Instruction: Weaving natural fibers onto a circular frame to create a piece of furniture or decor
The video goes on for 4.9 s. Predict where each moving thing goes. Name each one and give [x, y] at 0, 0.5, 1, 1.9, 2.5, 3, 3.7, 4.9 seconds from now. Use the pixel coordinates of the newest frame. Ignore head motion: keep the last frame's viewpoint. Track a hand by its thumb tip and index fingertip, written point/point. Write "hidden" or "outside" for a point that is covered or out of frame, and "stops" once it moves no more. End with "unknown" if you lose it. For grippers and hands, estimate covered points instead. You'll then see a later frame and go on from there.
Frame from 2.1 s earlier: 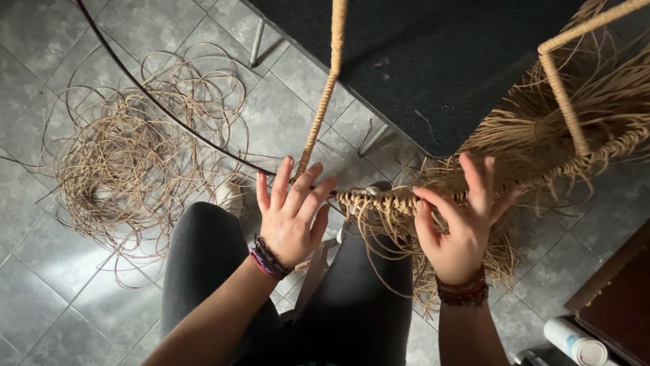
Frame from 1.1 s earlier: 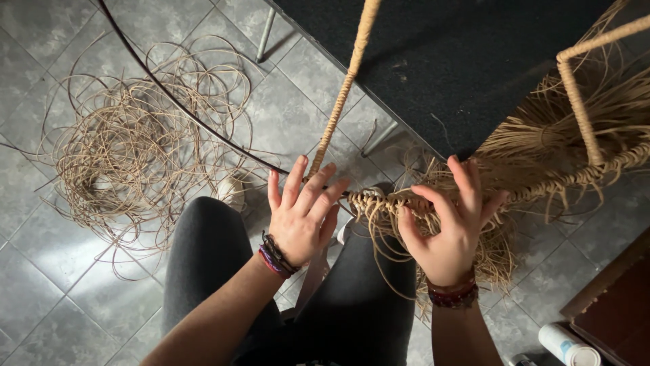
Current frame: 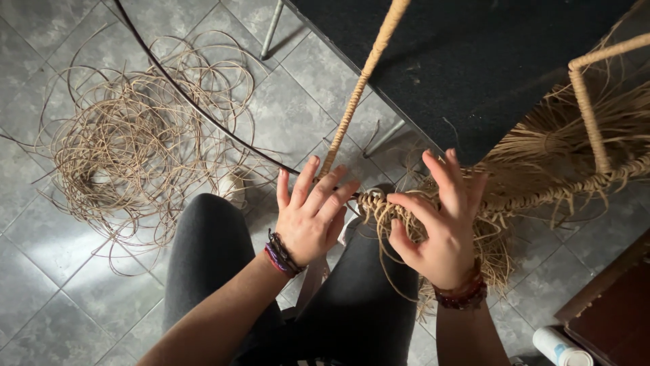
tan fiber strand: hidden hidden hidden hidden [271, 197] [166, 186] [93, 287] [94, 242]
left hand: [344, 202]/[356, 181] [344, 201]/[357, 181] [343, 201]/[359, 182] [183, 202]/[180, 186] [265, 180]/[266, 177] [147, 194]/[165, 182] [188, 319]/[188, 291] [98, 241]/[113, 248]
right hand: [397, 220]/[389, 199] [402, 221]/[390, 200] [383, 220]/[364, 185] [241, 191]/[237, 182] [264, 175]/[265, 172] [177, 158]/[169, 171] [92, 295]/[100, 303] [155, 262]/[167, 261]

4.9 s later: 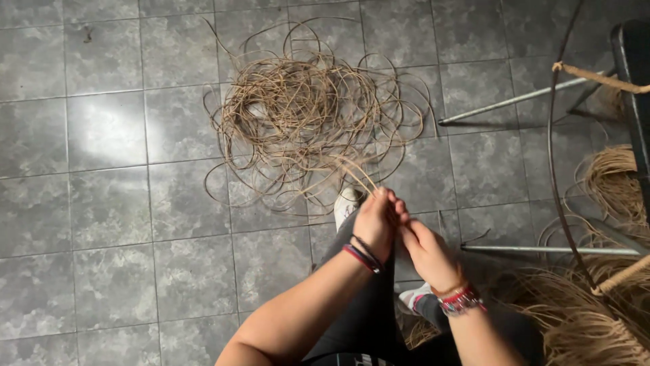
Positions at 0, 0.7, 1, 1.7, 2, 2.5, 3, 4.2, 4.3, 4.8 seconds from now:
tan fiber strand: [368, 183] [369, 195] [488, 226] [511, 302] [508, 305] [489, 287] [507, 299] [492, 306] [488, 313] [552, 345]
left hand: [384, 188]/[391, 200] [390, 206]/[401, 223] [471, 309]/[457, 326] [530, 303]/[559, 305] [530, 320]/[547, 331] [494, 347]/[471, 330] [440, 267]/[447, 249] [429, 268]/[428, 257] [467, 314]/[484, 287] [549, 319]/[533, 330]
right hand: [402, 229]/[400, 233] [459, 259]/[442, 260] [493, 240]/[467, 236] [526, 329]/[490, 323] [510, 340]/[498, 303] [534, 349]/[525, 345] outside outside [542, 365]/[540, 365] outside

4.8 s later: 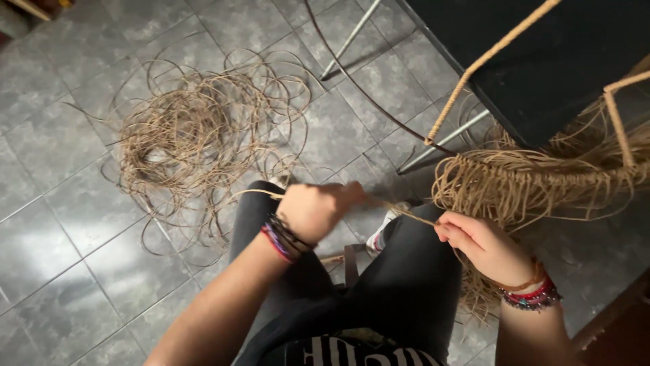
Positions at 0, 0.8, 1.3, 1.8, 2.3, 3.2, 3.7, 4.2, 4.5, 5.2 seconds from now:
tan fiber strand: [391, 207] [422, 190] [408, 142] [429, 158] [434, 167] [429, 176] [430, 181] [423, 192] [424, 192] [418, 205]
left hand: [347, 188]/[348, 204] [413, 169]/[412, 153] [419, 173]/[439, 150] [426, 203]/[420, 197] [446, 162]/[439, 150] [434, 194]/[431, 190] [434, 241]/[420, 250] [402, 234]/[399, 242] [413, 227]/[405, 227] [406, 210]/[399, 203]
right hand: [442, 225]/[439, 237] [470, 201]/[462, 199] [450, 152]/[451, 150] [434, 197]/[429, 188] [450, 177]/[459, 175] [438, 178]/[438, 179] [440, 178]/[438, 179] [442, 182]/[438, 182] [437, 184]/[434, 185] [440, 188]/[437, 187]

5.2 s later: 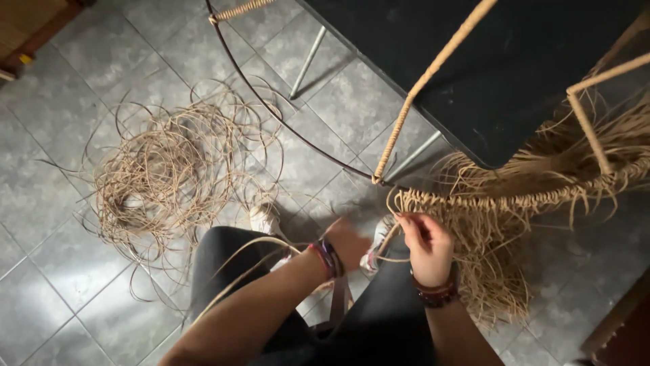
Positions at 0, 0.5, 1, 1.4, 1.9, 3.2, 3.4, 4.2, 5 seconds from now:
tan fiber strand: [386, 236] [383, 217] [394, 207] [392, 210] [388, 212] [392, 199] [391, 202] [419, 216] hidden
left hand: [378, 239]/[371, 231] [409, 197]/[392, 190] [408, 133]/[395, 137] [393, 175]/[395, 166] [383, 226]/[385, 237] [383, 194]/[400, 220] [388, 196]/[392, 223] [435, 222]/[443, 227] [226, 189]/[230, 184]
right hand: [403, 219]/[400, 218] [415, 218]/[409, 215] [392, 229]/[393, 240] [394, 236]/[387, 240] [403, 197]/[414, 179] [397, 189]/[397, 183] [398, 190]/[396, 183] [402, 199]/[408, 184] [239, 194]/[229, 183]

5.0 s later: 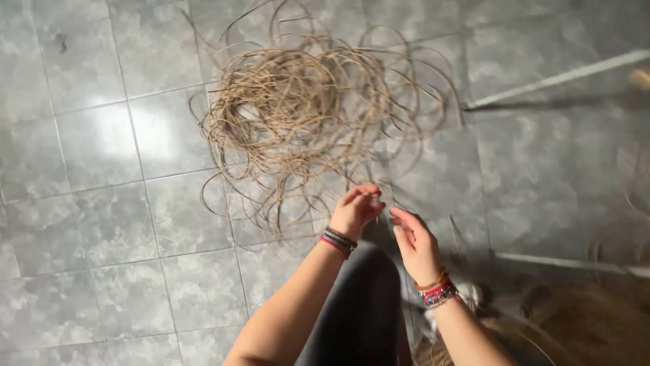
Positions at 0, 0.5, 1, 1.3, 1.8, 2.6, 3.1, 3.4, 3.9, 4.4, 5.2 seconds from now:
tan fiber strand: hidden [349, 183] [351, 163] [381, 147] [398, 212] [462, 260] [549, 346] outside outside outside outside
left hand: [370, 194]/[375, 190] [343, 180]/[343, 172] [351, 185]/[356, 169] [356, 188]/[369, 181] [424, 296]/[429, 287] outside/[486, 339] outside [557, 352]/[571, 360] outside outside outside
right hand: [398, 227]/[394, 208] [365, 176]/[361, 166] [371, 155]/[364, 157] [385, 167]/[373, 179] [409, 270]/[391, 251] [472, 323]/[455, 323] outside/[541, 345] outside outside outside outside

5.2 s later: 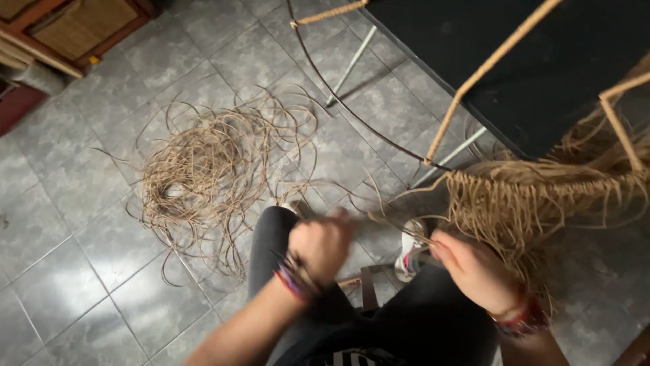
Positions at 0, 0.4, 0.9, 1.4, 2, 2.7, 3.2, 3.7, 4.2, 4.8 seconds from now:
tan fiber strand: [391, 222] [412, 229] [403, 250] [336, 256] [393, 243] [414, 207] [420, 165] [409, 168] [425, 186] [440, 186]
left hand: [358, 227]/[342, 215] [340, 235]/[329, 243] [365, 265]/[359, 264] [395, 260]/[396, 240] [401, 253]/[406, 233] [396, 193]/[392, 173] [425, 205]/[430, 201] [431, 187]/[431, 178] [424, 201]/[421, 211] [454, 177]/[445, 171]
right hand: [434, 249]/[432, 251] [484, 267]/[477, 269] [452, 266]/[450, 272] [428, 260]/[426, 257] [430, 255]/[431, 255] [457, 227]/[452, 224] [471, 175]/[468, 170] [449, 171]/[450, 171] [434, 203]/[439, 185] [445, 197]/[449, 197]

